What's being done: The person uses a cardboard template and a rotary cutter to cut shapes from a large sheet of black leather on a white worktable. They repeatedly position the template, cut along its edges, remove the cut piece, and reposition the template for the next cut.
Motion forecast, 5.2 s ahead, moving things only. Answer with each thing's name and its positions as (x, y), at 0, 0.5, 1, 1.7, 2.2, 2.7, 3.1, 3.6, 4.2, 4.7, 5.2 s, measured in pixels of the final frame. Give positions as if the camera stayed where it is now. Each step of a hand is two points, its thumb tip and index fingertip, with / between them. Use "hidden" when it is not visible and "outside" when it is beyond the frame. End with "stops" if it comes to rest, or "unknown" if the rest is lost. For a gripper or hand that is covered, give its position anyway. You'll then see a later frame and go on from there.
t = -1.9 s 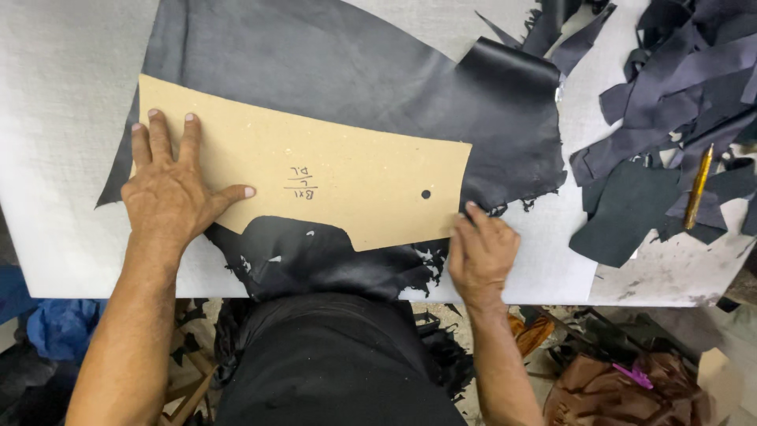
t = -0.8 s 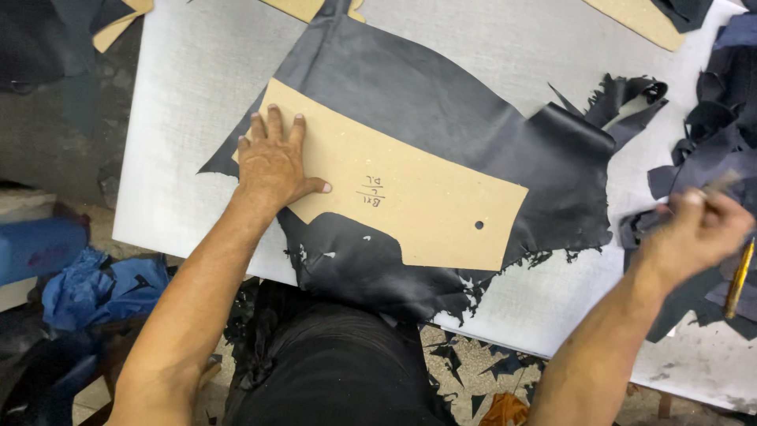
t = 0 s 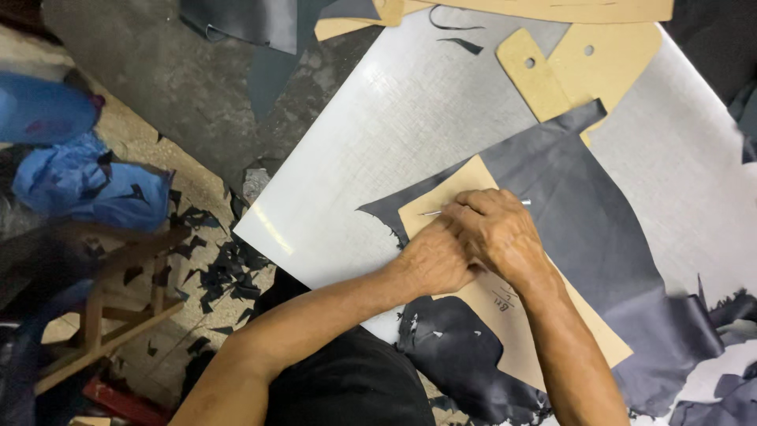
slim metal cutting knife: (473, 207) (473, 183) (522, 197) outside outside (562, 340) (530, 246) (513, 211) (633, 363) (619, 364) outside
left hand: (484, 273)/(476, 236) (486, 286)/(482, 238) (483, 280)/(486, 217) (435, 253)/(441, 187) (422, 238)/(429, 178) (462, 264)/(471, 185) (473, 272)/(470, 184) (473, 274)/(466, 185) (451, 265)/(445, 173) (551, 387)/(592, 344) (549, 372)/(591, 341)
right hand: (468, 218)/(451, 204) (459, 210)/(440, 192) (527, 207)/(531, 196) outside outside (545, 349)/(564, 330) (525, 256)/(531, 237) (494, 215)/(496, 185) (624, 373)/(623, 350) (607, 370)/(615, 354) (526, 424)/(530, 417)

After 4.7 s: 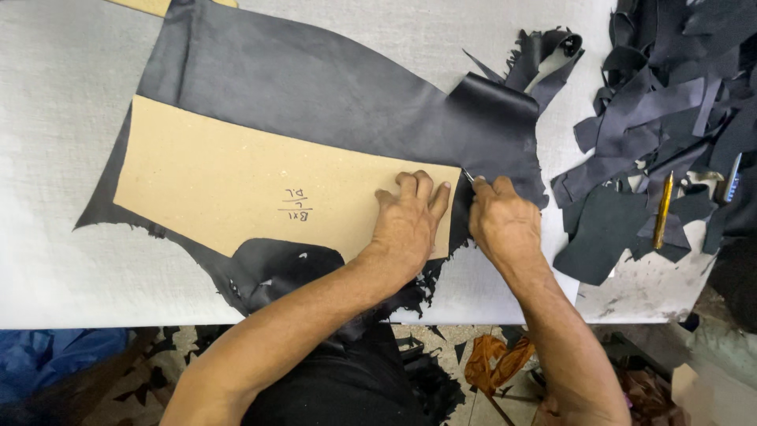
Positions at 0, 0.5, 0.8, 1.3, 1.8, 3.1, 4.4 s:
slim metal cutting knife: (475, 185) (453, 295) (354, 267) (140, 213) (232, 260) (273, 232) (368, 288)
left hand: (434, 250)/(442, 184) (430, 237)/(444, 182) (329, 195)/(335, 180) (227, 143)/(246, 121) (226, 159)/(256, 122) (232, 191)/(222, 112) unknown
right hand: (481, 197)/(479, 178) (454, 296)/(455, 287) (374, 273)/(378, 259) (186, 216)/(179, 201) (271, 258)/(266, 245) (311, 221)/(293, 214) (391, 290)/(386, 280)

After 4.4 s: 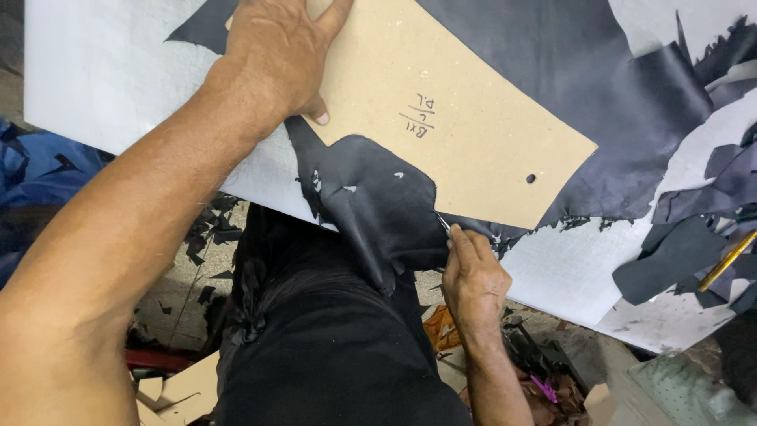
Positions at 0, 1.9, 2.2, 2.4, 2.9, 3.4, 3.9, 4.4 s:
large notched cardboard template: (423, 101) outside outside outside outside hidden hidden hidden
slim metal cutting knife: (448, 231) hidden hidden hidden hidden (599, 218) stops
cut black leather panel: hidden (420, 83) (420, 83) (420, 83) (420, 83) (420, 83) (420, 101) (391, 46)
right hand: (452, 240)/(450, 228) (409, 119)/(436, 94) unknown

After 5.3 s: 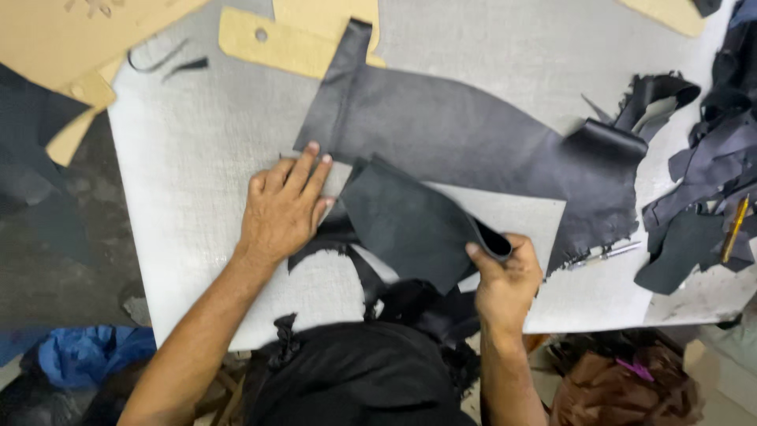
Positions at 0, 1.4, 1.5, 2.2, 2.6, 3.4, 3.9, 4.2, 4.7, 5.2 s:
slim metal cutting knife: (603, 256) (603, 256) (603, 256) (603, 256) (588, 252) (465, 287) (432, 256) (425, 257) (526, 269) (565, 242)
cut black leather panel: (414, 225) (490, 239) (480, 227) (440, 192) (456, 182) (432, 174) (432, 174) (432, 174) (432, 174) (273, 185)
ragged black leather offcut: (420, 305) (460, 320) (461, 311) (428, 299) stops
left hand: (336, 203)/(326, 160) (463, 297)/(445, 288) (459, 289)/(445, 281) (378, 235)/(325, 206) (413, 186)/(392, 155) (416, 264)/(424, 222) (417, 270)/(431, 221) (417, 268)/(430, 222) (386, 211)/(355, 175) (129, 209)/(112, 216)
right hand: (473, 245)/(487, 239) (512, 230)/(514, 216) (493, 221)/(493, 210) (555, 220)/(573, 199) (584, 260)/(584, 248) (457, 289)/(469, 277) (433, 257)/(420, 242) (431, 262)/(416, 241) (520, 260)/(524, 244) (564, 237)/(567, 228)

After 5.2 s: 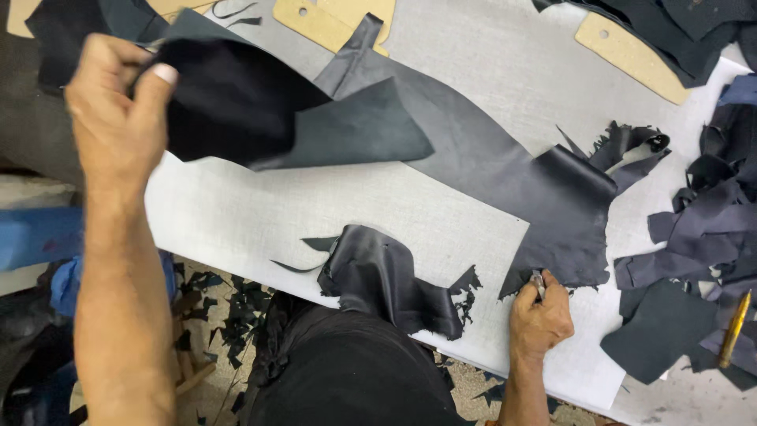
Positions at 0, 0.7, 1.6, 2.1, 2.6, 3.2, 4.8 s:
slim metal cutting knife: (538, 284) (534, 284) (528, 294) (497, 303) (495, 306) (528, 285) (466, 253)
cut black leather panel: (272, 112) (318, 74) (352, 156) (560, 84) outside stops
ragged black leather offcut: (384, 282) (384, 282) (384, 282) (384, 282) (384, 282) (379, 276) (345, 217)
left hand: (164, 83)/(151, 82) outside (313, 136)/(283, 110) (561, 36)/(574, 24) outside (353, 237)/(339, 219) (290, 169)/(295, 157)
right hand: (541, 284)/(546, 276) (534, 279)/(539, 276) (526, 290)/(534, 287) (496, 298)/(503, 299) (495, 299)/(496, 306) (510, 264)/(521, 263) (454, 248)/(471, 254)

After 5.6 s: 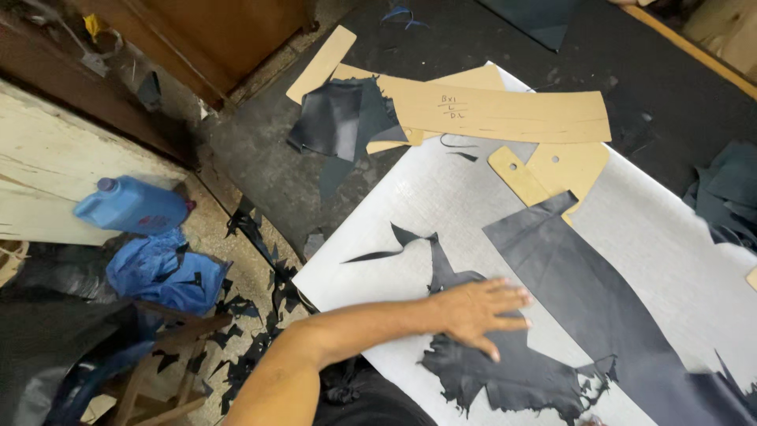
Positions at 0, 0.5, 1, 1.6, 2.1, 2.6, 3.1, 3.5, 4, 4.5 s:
slim metal cutting knife: hidden hidden outside outside outside outside outside outside outside (528, 390)
long curved cardboard template: (473, 110) (466, 106) (436, 225) stops
small rectangular cardboard template with hole: (410, 136) (395, 137) (382, 137) (412, 212) (483, 300) (485, 361) (481, 377) (490, 371) (486, 368) (483, 367)
dark green-black leather scrap: (341, 118) (354, 138) (330, 200) stops
left hand: (498, 359)/(532, 320) (408, 131)/(407, 80) (387, 175)/(386, 138) (382, 208)/(389, 211) (431, 304)/(456, 295) (475, 413)/(481, 370) outside/(482, 380) outside/(479, 377) (439, 399)/(439, 357) outside/(476, 379)

